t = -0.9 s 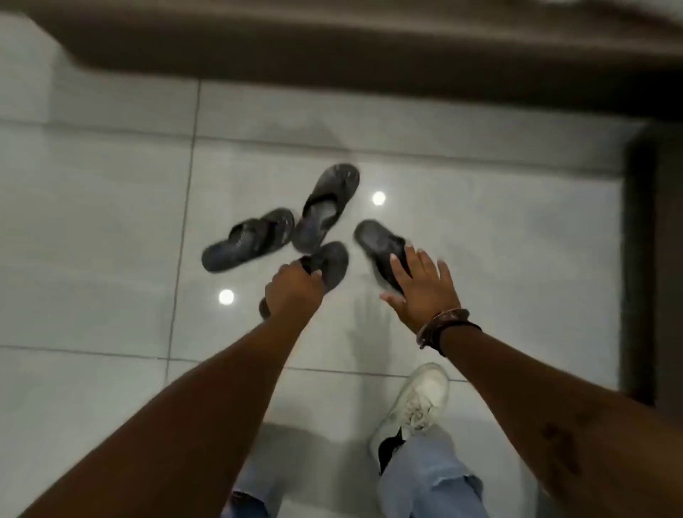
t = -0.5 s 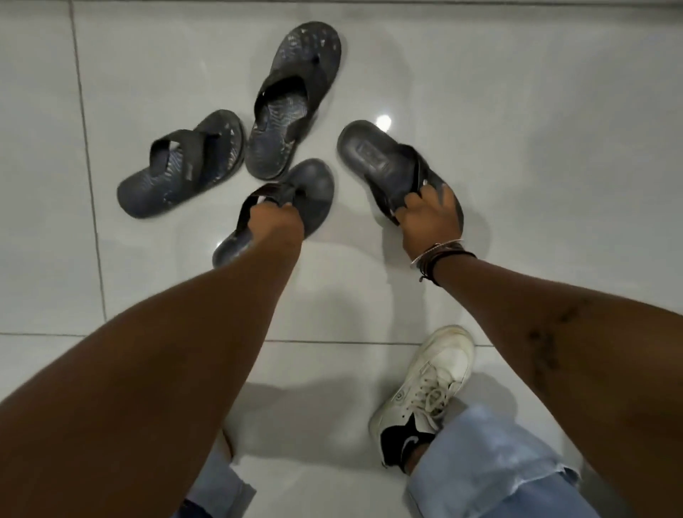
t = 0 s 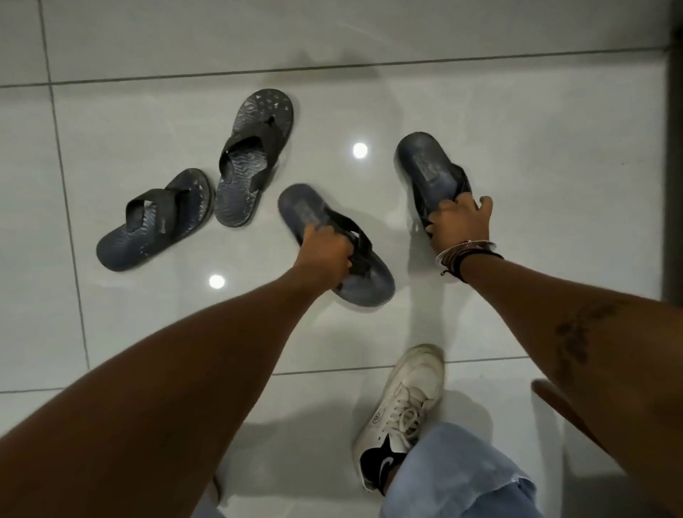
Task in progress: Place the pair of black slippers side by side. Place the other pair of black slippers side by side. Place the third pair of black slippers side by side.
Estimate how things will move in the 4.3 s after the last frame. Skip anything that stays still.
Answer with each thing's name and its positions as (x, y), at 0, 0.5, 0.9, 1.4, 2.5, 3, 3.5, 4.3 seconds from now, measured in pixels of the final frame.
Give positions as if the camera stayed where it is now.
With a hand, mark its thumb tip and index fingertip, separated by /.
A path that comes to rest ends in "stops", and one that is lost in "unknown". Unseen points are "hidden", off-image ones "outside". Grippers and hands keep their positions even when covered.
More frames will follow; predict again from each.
plain black flip-flop: (336, 245) (384, 236) (367, 254) (367, 254) (367, 254) (367, 254) (383, 236) (415, 142)
plain black flip-flop: (435, 190) (436, 213) (384, 217) (384, 217) (384, 217) (384, 217) (435, 218) (464, 122)
patterned black flip-flop: (155, 220) (155, 220) (155, 220) (153, 225) (128, 228) stops
patterned black flip-flop: (254, 157) (254, 157) (254, 157) (252, 167) (171, 217) (186, 213) stops
left hand: (348, 258)/(346, 256) (391, 255)/(392, 251) (238, 217)/(230, 200) (165, 209)/(161, 219) (122, 253)/(125, 239) (149, 229)/(146, 226) (324, 206)/(302, 174) (331, 244)/(304, 183)
right hand: (441, 238)/(440, 240) (430, 256)/(431, 257) (332, 212)/(306, 187) (266, 182)/(271, 177) (131, 211)/(146, 211) (180, 212)/(191, 209) (407, 251)/(416, 243) (440, 137)/(455, 128)

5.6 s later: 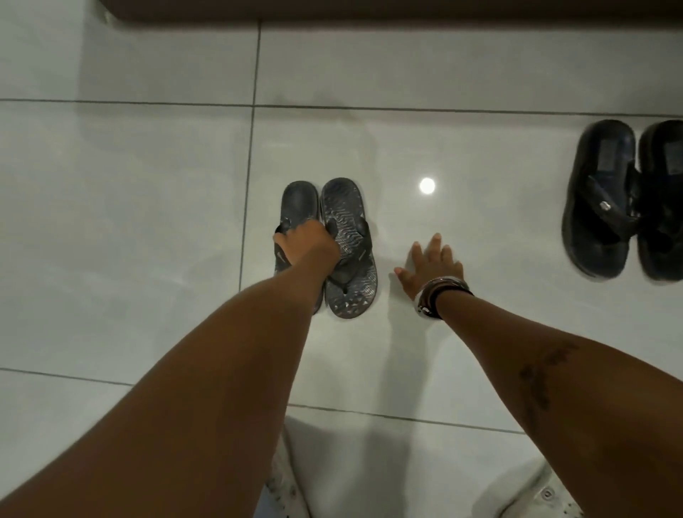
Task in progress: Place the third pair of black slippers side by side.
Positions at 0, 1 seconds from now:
patterned black flip-flop: (299, 246) (225, 175)
patterned black flip-flop: (348, 248) (271, 178)
left hand: (326, 238)/(319, 241) (256, 157)/(236, 166)
right hand: (399, 269)/(419, 242) (379, 276)/(412, 233)

